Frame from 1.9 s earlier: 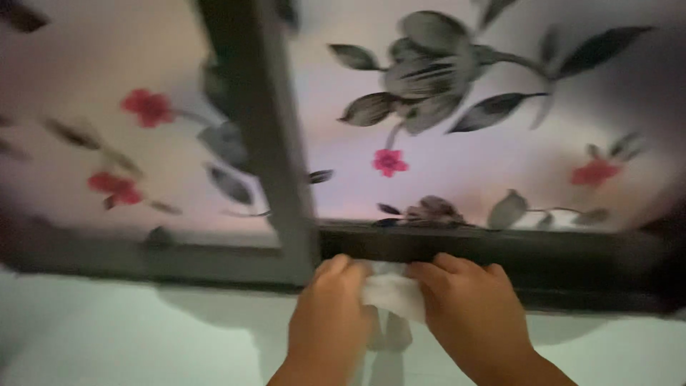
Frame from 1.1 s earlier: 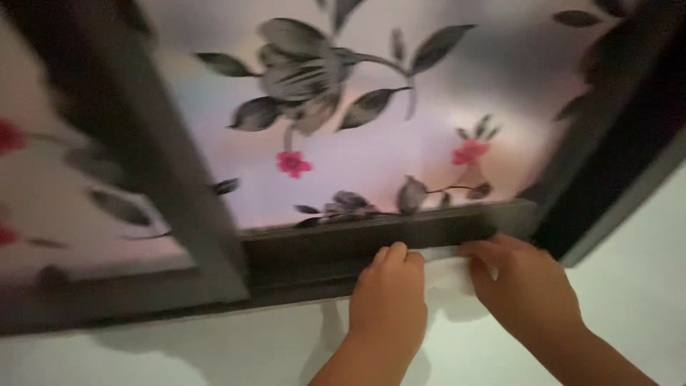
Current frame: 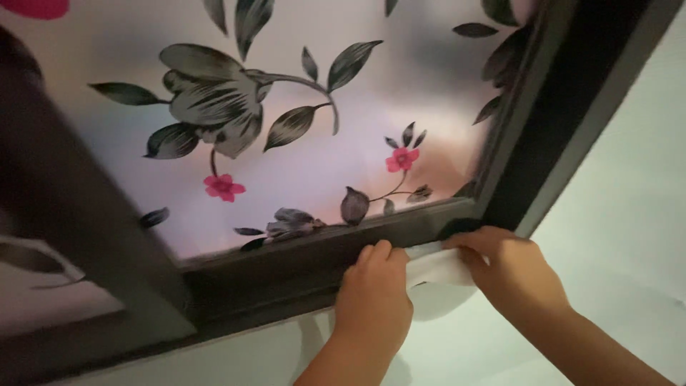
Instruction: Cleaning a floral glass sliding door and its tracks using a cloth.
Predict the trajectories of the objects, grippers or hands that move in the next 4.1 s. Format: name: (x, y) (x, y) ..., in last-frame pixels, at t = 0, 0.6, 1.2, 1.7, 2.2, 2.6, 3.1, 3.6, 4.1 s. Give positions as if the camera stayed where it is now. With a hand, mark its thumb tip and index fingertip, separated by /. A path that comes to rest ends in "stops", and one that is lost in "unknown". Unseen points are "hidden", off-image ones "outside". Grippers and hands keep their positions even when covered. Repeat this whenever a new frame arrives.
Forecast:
white cloth: (437, 266) (302, 297) (440, 269) (342, 288) (341, 292) (426, 274) (319, 296) (425, 274) (349, 287)
left hand: (394, 285)/(403, 269) (262, 317)/(264, 296) (401, 286)/(405, 275) (303, 300)/(304, 288) (296, 309)/(302, 291) (376, 290)/(383, 271) (271, 319)/(275, 289) (374, 288)/(386, 275) (300, 308)/(307, 288)
right hand: (459, 251)/(453, 243) (326, 281)/(320, 269) (464, 255)/(460, 247) (362, 276)/(358, 266) (363, 278)/(357, 265) (455, 255)/(450, 249) (354, 279)/(350, 272) (461, 261)/(453, 251) (387, 270)/(379, 266)

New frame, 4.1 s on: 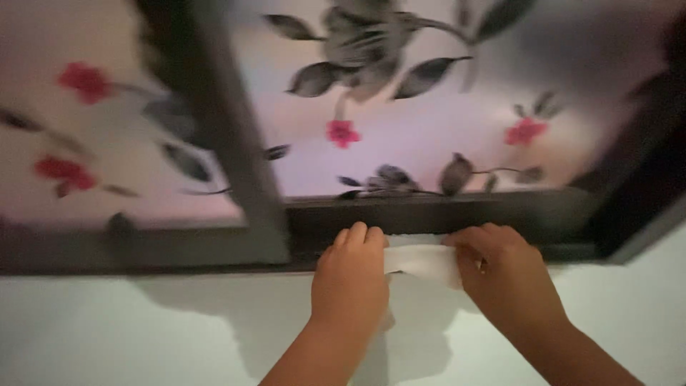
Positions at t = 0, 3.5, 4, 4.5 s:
white cloth: (419, 259) outside outside outside
floral glass sliding panel: (96, 123) (93, 48) (67, 47) (12, 52)
left hand: (369, 269)/(378, 251) outside/(6, 195) outside/(7, 191) outside

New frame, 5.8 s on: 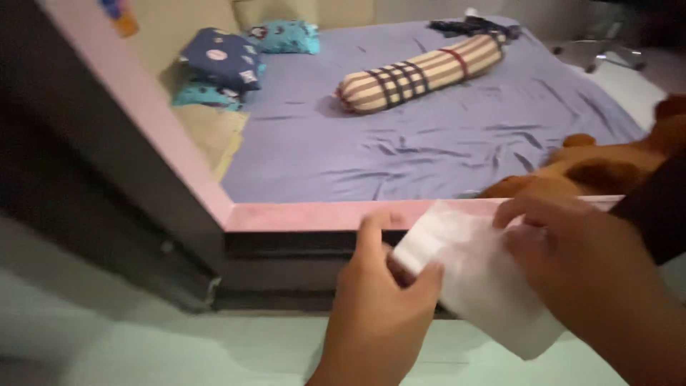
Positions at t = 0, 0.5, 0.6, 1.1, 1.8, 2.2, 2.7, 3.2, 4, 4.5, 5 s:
white cloth: (480, 274) (495, 279) (483, 278) (487, 286) (281, 276) (343, 276) (499, 277) (453, 281) (316, 273) (476, 274) (365, 286)
left hand: (438, 266)/(397, 223) (457, 286)/(471, 263) (452, 309)/(463, 282) (439, 308)/(452, 302) (255, 311)/(261, 296) (314, 308)/(319, 297) (458, 326)/(484, 280) (417, 318)/(439, 271) (297, 272)/(293, 261) (459, 292)/(451, 289) (346, 303)/(335, 294)
right hand: (518, 234)/(508, 226) (512, 264)/(522, 232) (499, 307)/(498, 289) (508, 308)/(509, 292) (295, 301)/(292, 289) (354, 296)/(356, 285) (533, 303)/(530, 263) (474, 271)/(476, 250) (339, 260)/(330, 252) (506, 266)/(497, 256) (392, 295)/(395, 278)

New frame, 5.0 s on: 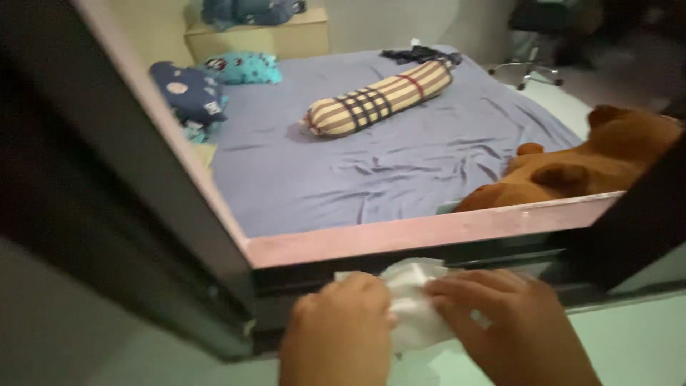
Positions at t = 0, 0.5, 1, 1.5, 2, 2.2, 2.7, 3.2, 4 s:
white cloth: (409, 300) (374, 307) (504, 295) (353, 309) (496, 293) (521, 289) (360, 306) (458, 294) (367, 315)
left hand: (395, 320)/(380, 312) (358, 324)/(357, 303) (481, 305)/(470, 298) (335, 324)/(327, 312) (480, 308)/(470, 293) (499, 306)/(487, 294) (338, 326)/(328, 317) (438, 307)/(437, 296) (342, 328)/(344, 320)
right hand: (438, 305)/(437, 288) (411, 318)/(401, 305) (526, 301)/(523, 282) (386, 321)/(368, 305) (538, 315)/(517, 290) (549, 304)/(543, 288) (392, 313)/(383, 304) (493, 317)/(474, 299) (394, 318)/(386, 307)

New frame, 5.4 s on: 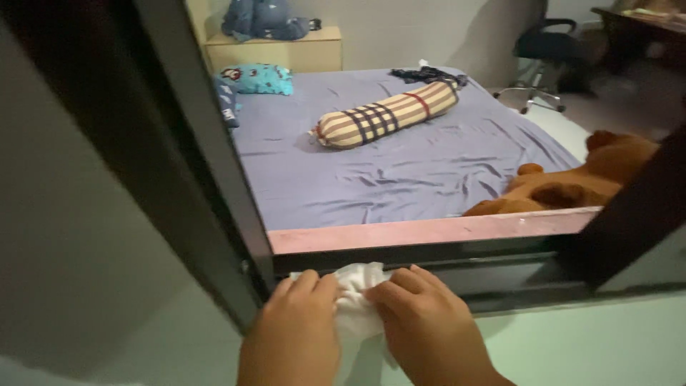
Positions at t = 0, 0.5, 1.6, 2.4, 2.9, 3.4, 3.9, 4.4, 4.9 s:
white cloth: (356, 295) (521, 287) (407, 294) (402, 293) (401, 291) (509, 282) (399, 294) (482, 291) (459, 290)
left hand: (336, 309)/(335, 295) (483, 306)/(494, 292) (373, 308)/(390, 291) (376, 299)/(379, 290) (378, 307)/(376, 294) (477, 318)/(482, 292) (380, 319)/(386, 293) (449, 307)/(456, 296) (436, 301)/(431, 293)
right hand: (385, 307)/(371, 298) (549, 290)/(542, 281) (427, 299)/(421, 279) (431, 301)/(425, 289) (418, 297)/(414, 288) (533, 286)/(535, 283) (417, 302)/(417, 287) (506, 297)/(502, 283) (498, 294)/(485, 282)

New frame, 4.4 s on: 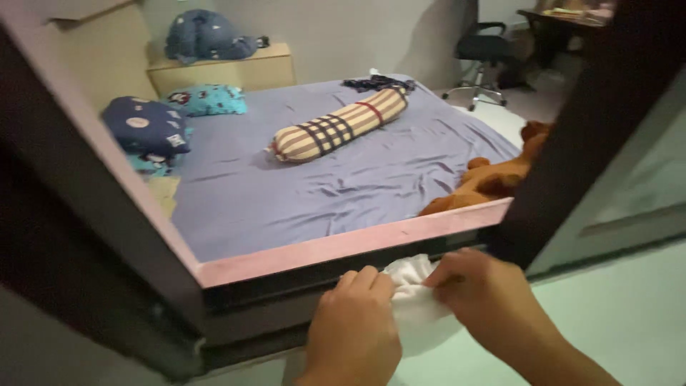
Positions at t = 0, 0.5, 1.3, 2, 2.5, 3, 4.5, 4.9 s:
white cloth: (414, 292) (393, 294) (419, 285) (331, 310) (348, 308) (452, 279) (332, 305) (457, 277)
left hand: (383, 313)/(388, 300) (368, 309)/(364, 301) (409, 294)/(409, 288) (318, 324)/(312, 311) (332, 328)/(328, 310) (423, 316)/(420, 285) (316, 329)/(315, 306) (442, 295)/(438, 277)
right hand: (438, 293)/(433, 280) (431, 292)/(419, 282) (429, 292)/(425, 278) (364, 305)/(354, 299) (376, 308)/(372, 298) (473, 277)/(471, 264) (370, 314)/(356, 304) (495, 280)/(483, 269)

